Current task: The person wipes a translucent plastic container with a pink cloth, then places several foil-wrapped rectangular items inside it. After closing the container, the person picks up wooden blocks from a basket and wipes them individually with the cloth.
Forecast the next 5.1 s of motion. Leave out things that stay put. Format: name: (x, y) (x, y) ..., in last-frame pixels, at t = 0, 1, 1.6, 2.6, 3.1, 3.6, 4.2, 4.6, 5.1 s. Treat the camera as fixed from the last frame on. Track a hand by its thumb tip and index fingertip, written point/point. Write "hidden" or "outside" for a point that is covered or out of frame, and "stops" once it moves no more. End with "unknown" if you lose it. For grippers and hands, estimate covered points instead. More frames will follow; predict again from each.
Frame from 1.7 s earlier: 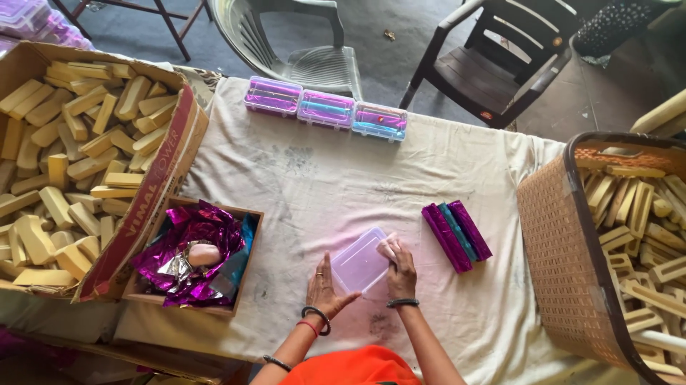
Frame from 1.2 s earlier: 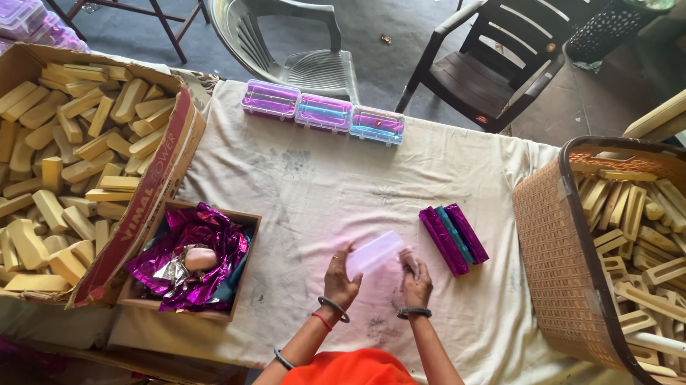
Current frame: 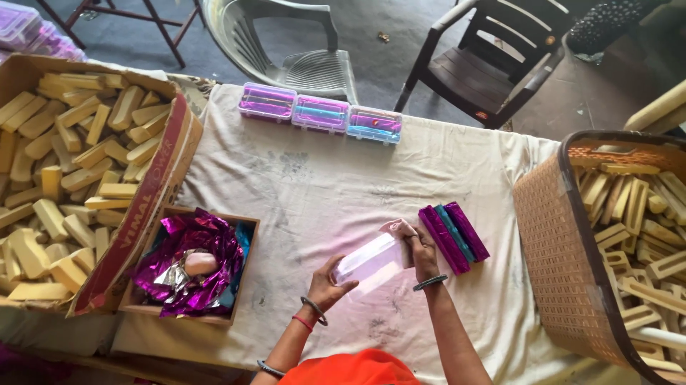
translucent plastic container: (370, 263) (377, 262) (363, 249) (388, 252) (368, 260) (356, 253) stops
pink cloth: (399, 230) (405, 253) (385, 258) (427, 233) (413, 291) (470, 311) stops
left hand: (358, 282)/(348, 257) (357, 268)/(363, 270) (347, 260)/(358, 260) (360, 263)/(381, 263) (343, 250)/(346, 256) (348, 262)/(316, 235) (334, 278)/(321, 244) (335, 276)/(320, 242) (341, 267)/(320, 238)
right hand: (411, 231)/(404, 223) (406, 262)/(408, 249) (386, 277)/(381, 266) (414, 242)/(420, 233) (413, 289)/(416, 286) (396, 288)/(410, 249) (378, 284)/(373, 233) (374, 284)/(376, 237) (372, 282)/(376, 238)

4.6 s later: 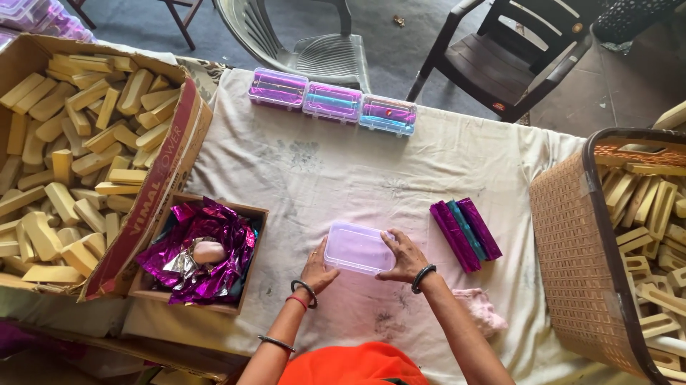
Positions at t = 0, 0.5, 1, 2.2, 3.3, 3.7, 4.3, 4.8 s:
translucent plastic container: (359, 248) (358, 245) (359, 242) (362, 243) (365, 247) (372, 252) (356, 251) (375, 273)
pink cloth: (479, 311) (479, 311) (479, 311) (479, 311) (479, 311) (479, 311) (463, 303) (457, 280)
left hand: (339, 270)/(325, 234) (345, 261)/(325, 231) (347, 250)/(326, 225) (349, 246)/(332, 228) (348, 254)/(333, 237) (342, 243)/(320, 217) (325, 224)/(334, 228) (343, 242)/(356, 238)
right hand: (378, 279)/(382, 232) (376, 278)/(382, 233) (371, 275)/(381, 233) (374, 259)/(379, 251) (379, 265)/(382, 264) (411, 236)/(413, 233) (456, 282)/(471, 271) (444, 285)/(451, 266)

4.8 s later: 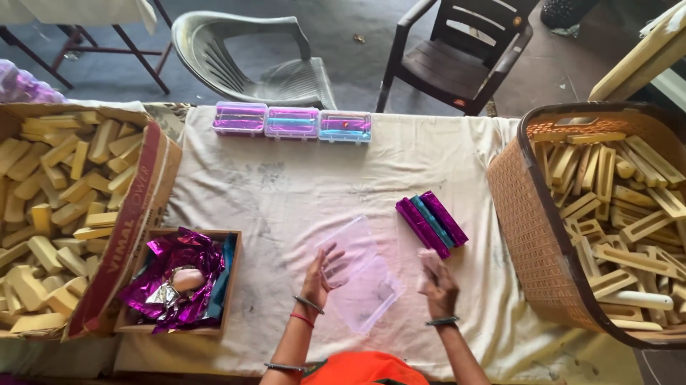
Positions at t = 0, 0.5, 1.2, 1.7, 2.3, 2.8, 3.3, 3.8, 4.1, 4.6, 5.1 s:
translucent plastic container: (356, 274) (375, 285) (356, 276) (369, 276) (360, 276) (337, 263) (340, 262) (341, 252) (344, 251) (340, 250) (340, 237)
pink cloth: (430, 267) (354, 284) (367, 254) (357, 253) (383, 244) (367, 278) (370, 267) (349, 273) (368, 251) (364, 262) (339, 290)
left hand: (320, 249)/(335, 244) (325, 268)/(347, 257) (320, 257)/(339, 240) (335, 259)/(349, 242) (330, 261)/(350, 248) (320, 246)/(312, 238) (331, 265)/(339, 267) (329, 261)/(338, 266) (340, 259)/(339, 269) (333, 264)/(344, 260) (329, 251)/(336, 251)
right hand: (426, 277)/(429, 256) (350, 272)/(343, 265) (368, 256)/(363, 243) (357, 251)/(351, 246) (373, 250)/(370, 249) (372, 277)/(359, 270) (373, 273)/(358, 270) (350, 279)/(338, 276) (364, 255)/(357, 247) (363, 251)/(366, 238) (335, 301)/(332, 300)

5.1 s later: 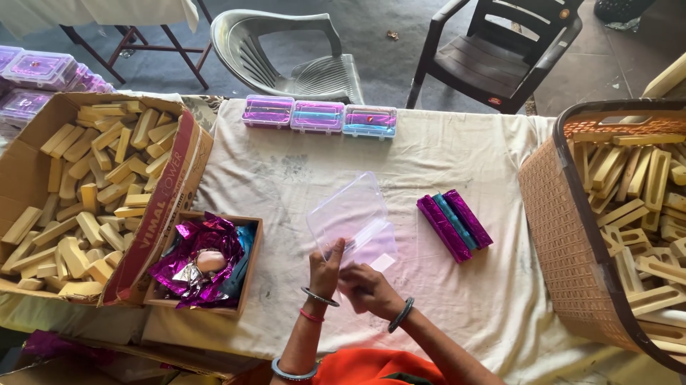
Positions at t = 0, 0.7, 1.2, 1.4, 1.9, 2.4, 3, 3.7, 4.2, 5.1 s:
translucent plastic container: (354, 227) (375, 233) (343, 227) (348, 233) (358, 247) (367, 232) (390, 232) (366, 239) stops
pink cloth: (349, 278) (383, 254) (395, 279) (403, 237) (388, 253) (361, 275) (389, 265) (517, 304) stops
left hand: (342, 240)/(350, 241) (364, 249)/(359, 262) (325, 235)/(337, 232) (334, 239)/(342, 237) (350, 262)/(356, 258) (350, 247)/(359, 242) (376, 247)/(368, 260) (344, 222)/(354, 232) (335, 255)/(328, 251) (343, 269)/(337, 259)
right hand: (346, 289)/(343, 288) (375, 265)/(371, 262) (400, 271)/(392, 260) (406, 245)/(403, 231) (387, 255)/(386, 250) (359, 287)/(349, 280) (388, 275)/(379, 273) (431, 271)/(437, 259) (399, 260)/(398, 252) (439, 236)/(451, 225)

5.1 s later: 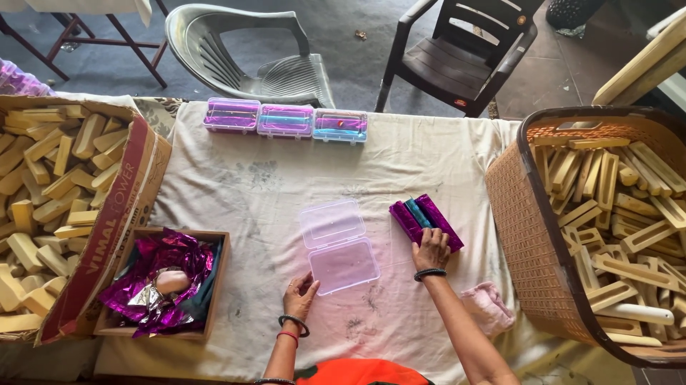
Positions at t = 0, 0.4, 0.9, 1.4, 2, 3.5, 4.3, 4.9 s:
magenta foil-wrapped bar: (407, 226) (406, 226) (405, 230) (355, 276) (337, 258) (337, 251) stops
left hand: (318, 282)/(311, 271) (318, 283)/(311, 270) (319, 282)/(311, 270) (319, 280)/(311, 269) (319, 282)/(311, 271) (319, 266)/(313, 249) (310, 261)/(307, 242) (311, 256)/(305, 243)
right hand: (414, 244)/(424, 233) (413, 245)/(420, 236) (406, 251)/(418, 239) (369, 280)/(360, 271) (346, 254)/(342, 252) (368, 252)/(365, 237) (366, 243)/(370, 236) (359, 256)/(358, 236)

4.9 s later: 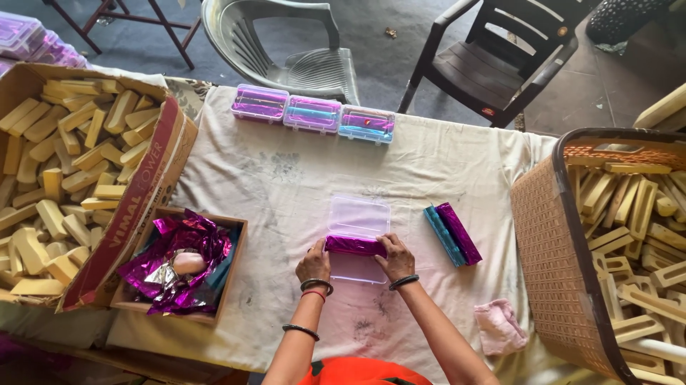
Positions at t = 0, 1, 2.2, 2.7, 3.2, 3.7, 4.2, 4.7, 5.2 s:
teal foil-wrapped bar: (444, 235) (440, 227) (403, 250) (359, 271) (348, 258) (350, 263) (348, 259) (358, 260) (356, 261)
left hand: (328, 252)/(323, 238) (312, 263)/(315, 257) (321, 257)/(315, 251) (352, 268)/(353, 261) (356, 259)/(353, 259) (331, 269)/(323, 249) (337, 267)/(334, 254) stops
right hand: (376, 257)/(377, 237) (443, 243)/(449, 231) (410, 254)/(407, 245) (370, 273)/(359, 267) (362, 273)/(361, 254) (365, 265)/(362, 263) (359, 262)/(357, 260) (381, 273)/(378, 261) (374, 274)/(380, 260)

